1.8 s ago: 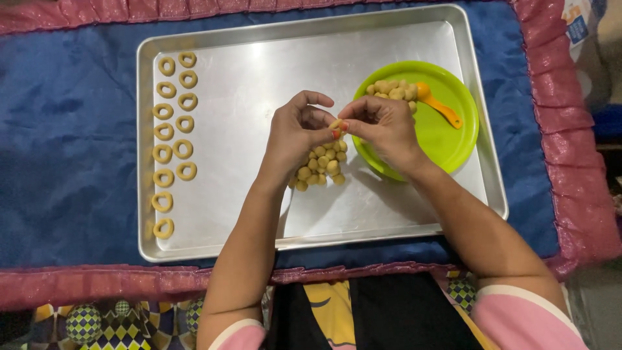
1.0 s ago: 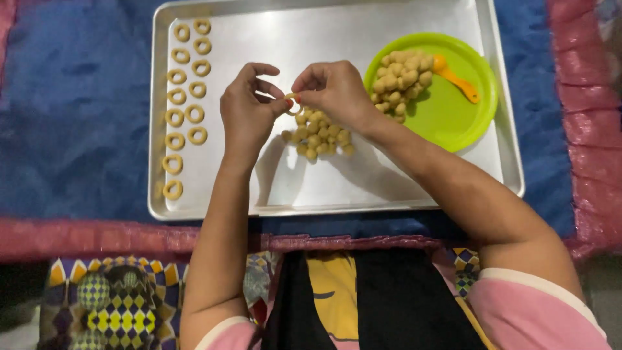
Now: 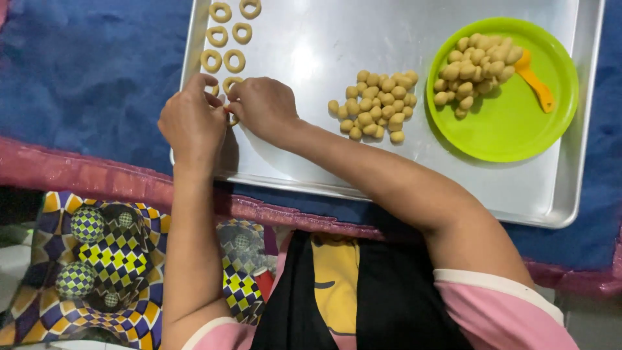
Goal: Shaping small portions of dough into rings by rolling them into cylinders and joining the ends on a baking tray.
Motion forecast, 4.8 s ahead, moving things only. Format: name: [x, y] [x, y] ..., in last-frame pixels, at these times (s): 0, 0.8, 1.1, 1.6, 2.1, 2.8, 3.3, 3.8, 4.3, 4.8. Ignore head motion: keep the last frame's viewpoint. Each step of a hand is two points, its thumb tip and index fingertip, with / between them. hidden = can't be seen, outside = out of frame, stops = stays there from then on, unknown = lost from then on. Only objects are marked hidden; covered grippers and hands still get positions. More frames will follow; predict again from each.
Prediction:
small dough ring: [232, 116] [242, 140] stops
small piece of dough: hidden hidden hidden hidden hidden [401, 96] [406, 97] [395, 99] [385, 106] [388, 107]
left hand: [221, 105]/[213, 90] [354, 28]/outside [336, 45]/outside [328, 54]/outside [328, 39]/outside [331, 43]/outside [337, 42]/outside [332, 45]/outside [340, 30]/outside [340, 31]/outside
right hand: [238, 106]/[237, 105] [381, 126]/[386, 94] [364, 205]/[380, 113] [358, 193]/[378, 109] [357, 200]/[376, 117] [370, 182]/[399, 93] [377, 174]/[402, 85] [370, 175]/[393, 90] [366, 192]/[373, 110] [358, 189]/[371, 110]

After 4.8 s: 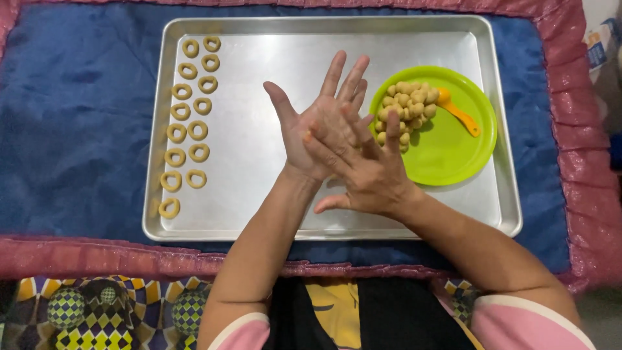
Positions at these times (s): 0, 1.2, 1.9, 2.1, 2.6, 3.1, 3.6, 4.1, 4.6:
small piece of dough: [313, 135] hidden hidden [333, 138] [318, 133] [313, 135] [315, 131] [332, 139] [349, 147]
left hand: [264, 85]/[343, 51] [264, 88]/[342, 53] [267, 88]/[344, 54] [267, 90]/[347, 57] [264, 91]/[338, 56] [262, 90]/[338, 54] [264, 90]/[340, 55] [300, 97]/[365, 69] [314, 90]/[371, 91]
right hand: [305, 208]/[300, 139] [312, 194]/[310, 122] [305, 203]/[302, 134] [326, 178]/[325, 103] [309, 191]/[309, 118] [307, 192]/[303, 119] [310, 194]/[310, 120] [334, 143]/[330, 145] [351, 123]/[351, 121]

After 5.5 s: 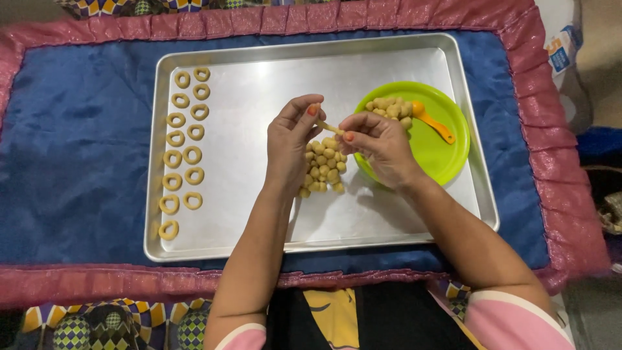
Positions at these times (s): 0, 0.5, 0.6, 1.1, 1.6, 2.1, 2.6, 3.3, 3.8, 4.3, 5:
small piece of dough: [329, 127] [344, 136] [343, 135] [332, 135] [214, 185] [179, 211] [179, 208] [186, 229] stops
left hand: [315, 106]/[320, 102] [342, 126]/[339, 126] [343, 128]/[340, 127] [338, 142]/[335, 122] [217, 187]/[198, 158] [177, 213]/[162, 193] [173, 222]/[166, 192] [207, 112]/[270, 64] [239, 120]/[307, 74] [245, 121]/[311, 80] [254, 120]/[319, 86]
right hand: [344, 135]/[343, 125] [350, 128]/[354, 117] [349, 130]/[352, 119] [333, 137]/[338, 127] [220, 177]/[223, 169] [186, 203]/[191, 202] [204, 190]/[201, 190] [282, 200]/[275, 146] [305, 218]/[299, 145] [305, 221]/[300, 151] [300, 229]/[291, 163]

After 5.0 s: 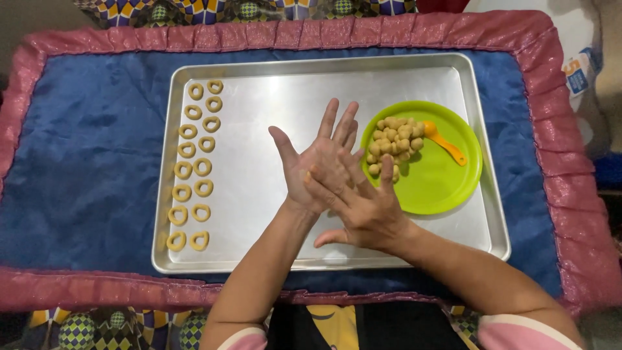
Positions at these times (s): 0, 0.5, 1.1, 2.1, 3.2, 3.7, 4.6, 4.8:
small piece of dough: [310, 176] [311, 175] [310, 178] [333, 170] [324, 163] [320, 162] [335, 171] [339, 173]
left hand: [269, 133]/[335, 100] [267, 133]/[334, 101] [269, 135]/[340, 103] [271, 130]/[346, 100] [273, 130]/[349, 99] [275, 126]/[347, 100] [283, 124]/[353, 102] [286, 127]/[359, 104]
right hand: [311, 244]/[304, 177] [312, 244]/[306, 175] [313, 250]/[305, 182] [322, 209]/[334, 130] [315, 221]/[316, 148] [317, 225]/[314, 153] [316, 232]/[307, 165] [352, 197]/[345, 130]

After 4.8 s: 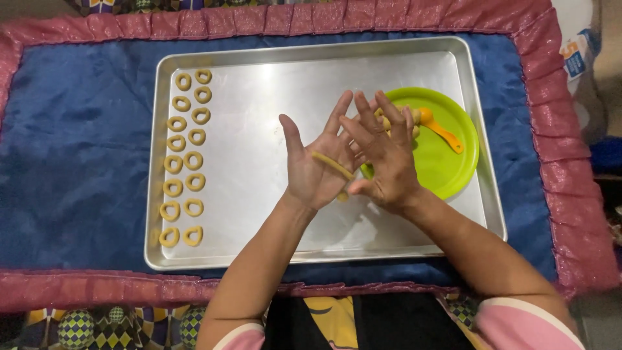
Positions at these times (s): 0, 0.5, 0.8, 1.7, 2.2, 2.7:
small piece of dough: [333, 165] [360, 133] [352, 121] [357, 142] [356, 144] [308, 122]
left hand: [279, 120]/[353, 95] [352, 139]/[363, 142] [351, 125]/[360, 121] [352, 137]/[348, 122] [355, 142]/[354, 132] [307, 126]/[302, 106]
right hand: [347, 190]/[339, 121] [359, 135]/[358, 126] [352, 146]/[359, 128] [365, 133]/[367, 120] [356, 140]/[359, 130] [306, 118]/[308, 109]

